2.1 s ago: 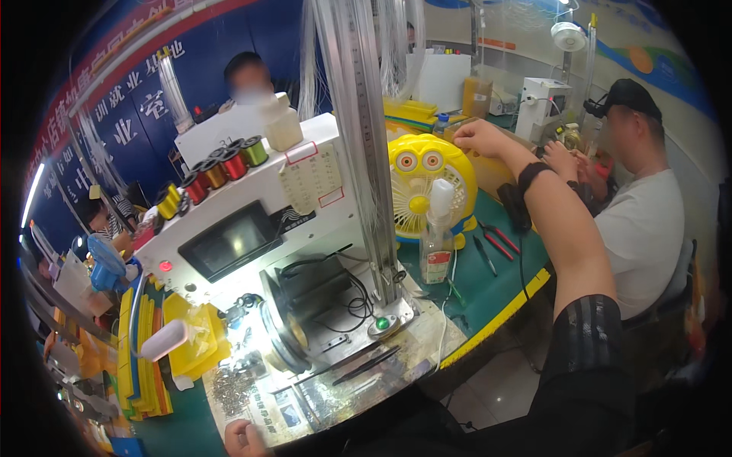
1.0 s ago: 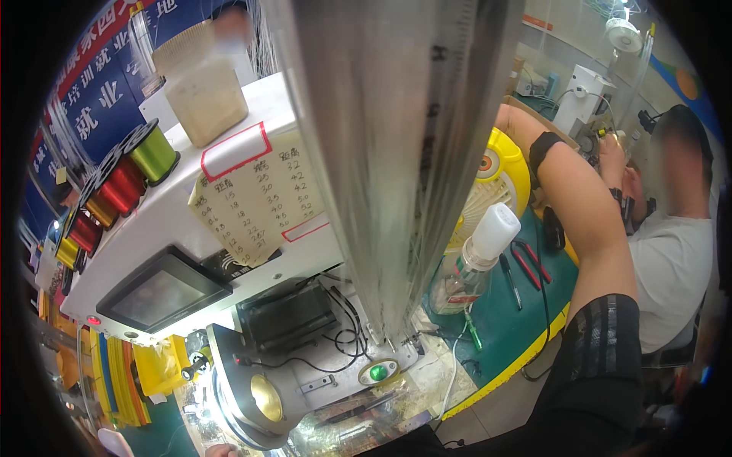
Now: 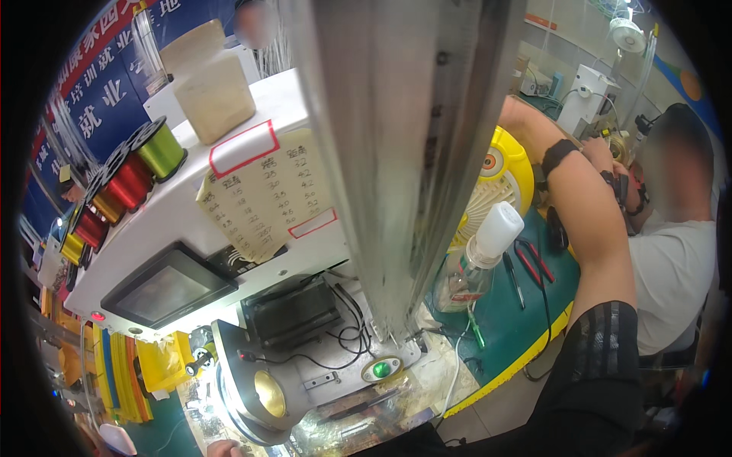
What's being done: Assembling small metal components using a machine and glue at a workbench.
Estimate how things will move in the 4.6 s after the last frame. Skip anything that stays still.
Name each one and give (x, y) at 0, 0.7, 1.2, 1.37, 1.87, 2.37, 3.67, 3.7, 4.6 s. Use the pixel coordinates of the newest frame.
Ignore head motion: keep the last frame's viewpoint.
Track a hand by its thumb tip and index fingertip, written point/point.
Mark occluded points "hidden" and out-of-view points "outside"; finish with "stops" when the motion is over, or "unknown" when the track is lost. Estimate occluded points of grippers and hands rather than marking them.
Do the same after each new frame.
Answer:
thin clear fishing line: hidden (453, 367) (342, 453) outside (268, 450) outside outside outside outside
left hand: (235, 449)/(230, 444) (233, 455)/(230, 448) outside outside/(222, 443) outside outside outside outside (160, 436)/(164, 436)
right hand: (454, 114)/(444, 122) (455, 410)/(450, 363) outside/(353, 452) outside (353, 455)/(346, 432) outside outside outside (329, 453)/(327, 452)

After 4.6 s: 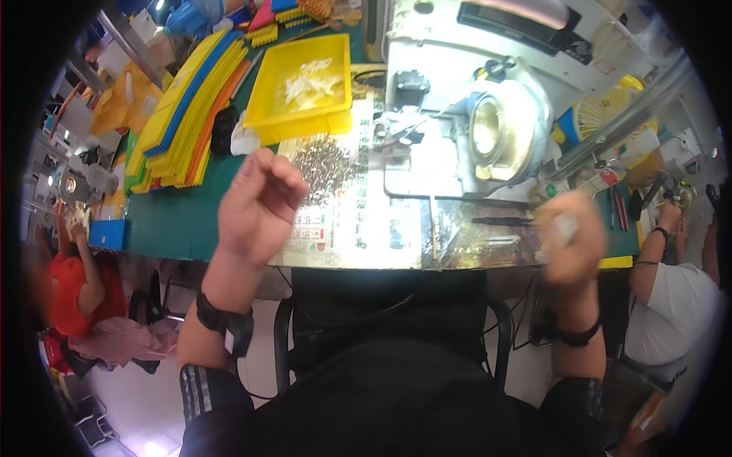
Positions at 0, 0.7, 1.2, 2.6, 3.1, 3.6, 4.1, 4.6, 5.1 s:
thin clear fishing line: (309, 194) (289, 214) (345, 217) (398, 144) (457, 215) (493, 231) (415, 200) (420, 119) (434, 147)
small metal swivel: hidden hidden (346, 216) (391, 134) hidden hidden hidden hidden hidden
small metal swivel: hidden hidden hidden hidden hidden hidden hidden (353, 164) (357, 142)
left hand: (252, 165)/(263, 165) (253, 192)/(265, 196) (338, 224)/(337, 216) (379, 160)/(368, 160) (431, 205)/(439, 183) (311, 123)/(321, 111) (351, 185)/(362, 170) (346, 175)/(352, 154) (348, 152)/(355, 135)
right hand: (537, 219)/(546, 211) (337, 248)/(340, 212) (355, 249)/(357, 222) (422, 127)/(423, 129) (462, 215)/(454, 207) (506, 232)/(500, 233) (423, 200)/(417, 171) (425, 123)/(417, 122) (441, 149)/(430, 150)

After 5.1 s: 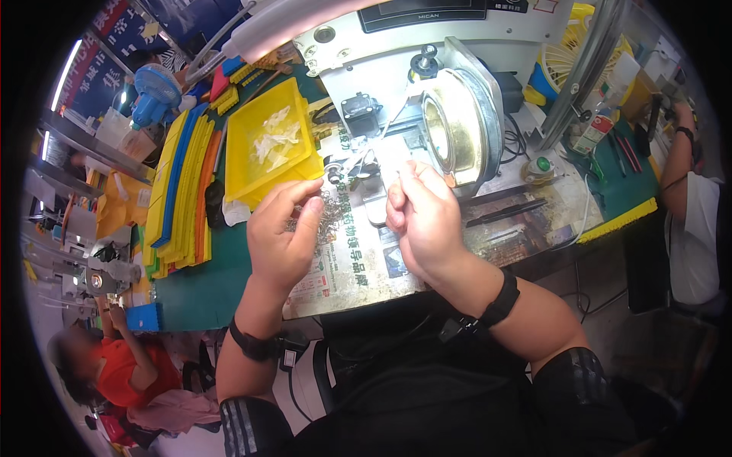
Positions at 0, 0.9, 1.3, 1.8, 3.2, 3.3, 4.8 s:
thin clear fishing line: (399, 167) (369, 155) (364, 152) (366, 152) (367, 175) (367, 176) hidden
small metal swivel: (321, 190) (354, 155) (355, 155) (353, 155) hidden hidden hidden
left hand: (316, 203)/(316, 184) (345, 164)/(342, 160) (346, 164)/(343, 161) (341, 162)/(343, 157) (356, 187)/(351, 188) (358, 188)/(352, 190) (347, 304)/(346, 299)
right hand: (407, 166)/(397, 171) (398, 158)/(388, 167) (379, 149)/(372, 154) (389, 152)/(376, 151) (380, 146)/(380, 156) (381, 146)/(380, 155) (566, 184)/(564, 193)

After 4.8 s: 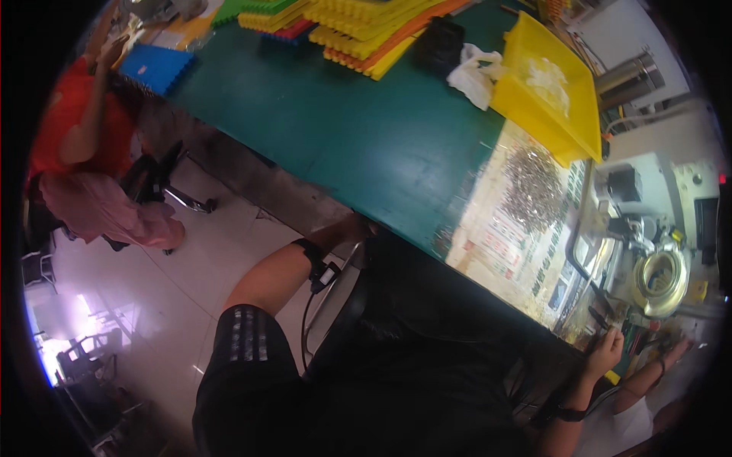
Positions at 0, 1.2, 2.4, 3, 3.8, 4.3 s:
left hand: (369, 230)/(369, 224) (393, 243)/(401, 232) (396, 231)/(400, 221) (400, 226)/(403, 225) (403, 232)/(403, 229) (394, 228)/(396, 226)

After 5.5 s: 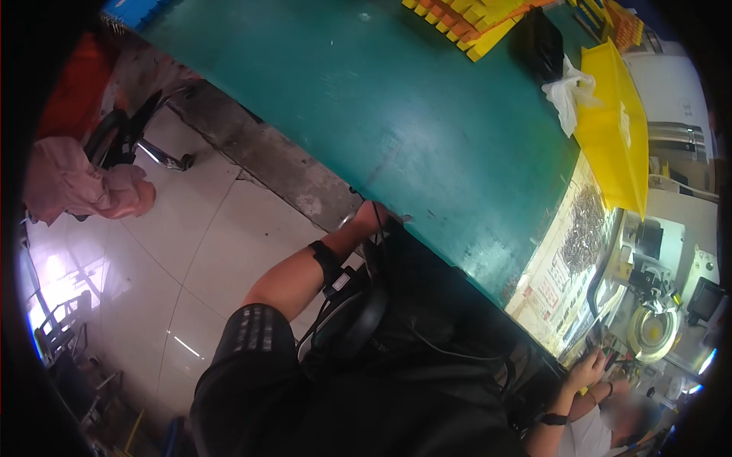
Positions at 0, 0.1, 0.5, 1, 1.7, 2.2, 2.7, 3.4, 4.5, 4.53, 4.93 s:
left hand: (392, 213)/(395, 212) (393, 210)/(397, 210) (394, 206)/(397, 203) (365, 217)/(368, 214) (397, 220)/(396, 204) (388, 221)/(389, 203) (382, 221)/(383, 208) (384, 220)/(383, 207) (386, 214)/(384, 203) stops

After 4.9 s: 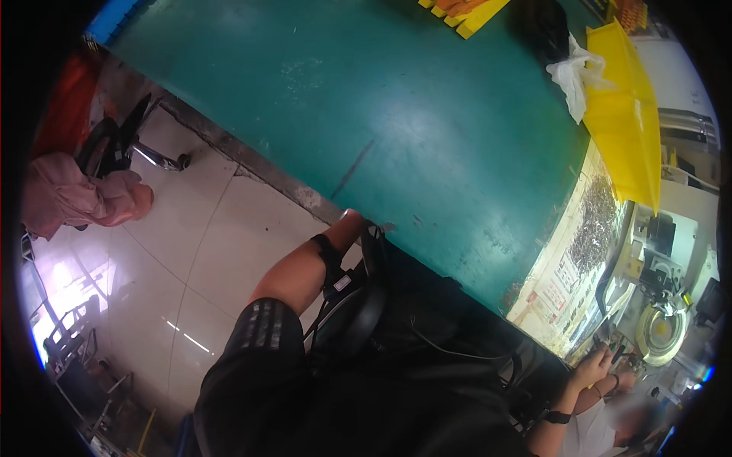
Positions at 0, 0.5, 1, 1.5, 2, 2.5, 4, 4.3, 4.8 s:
left hand: (394, 201)/(390, 191) (382, 213)/(379, 204) (391, 199)/(387, 192) (367, 222)/(364, 214) (345, 205)/(345, 203) (342, 235)/(344, 229) (394, 293)/(392, 286) (457, 355)/(452, 349) (645, 106)/(625, 86)
right hand: (605, 345)/(600, 344) (605, 347)/(600, 346) (605, 347)/(600, 346) (605, 348)/(601, 347) (601, 345)/(596, 344) (588, 347)/(587, 344) (589, 350)/(589, 348) stops

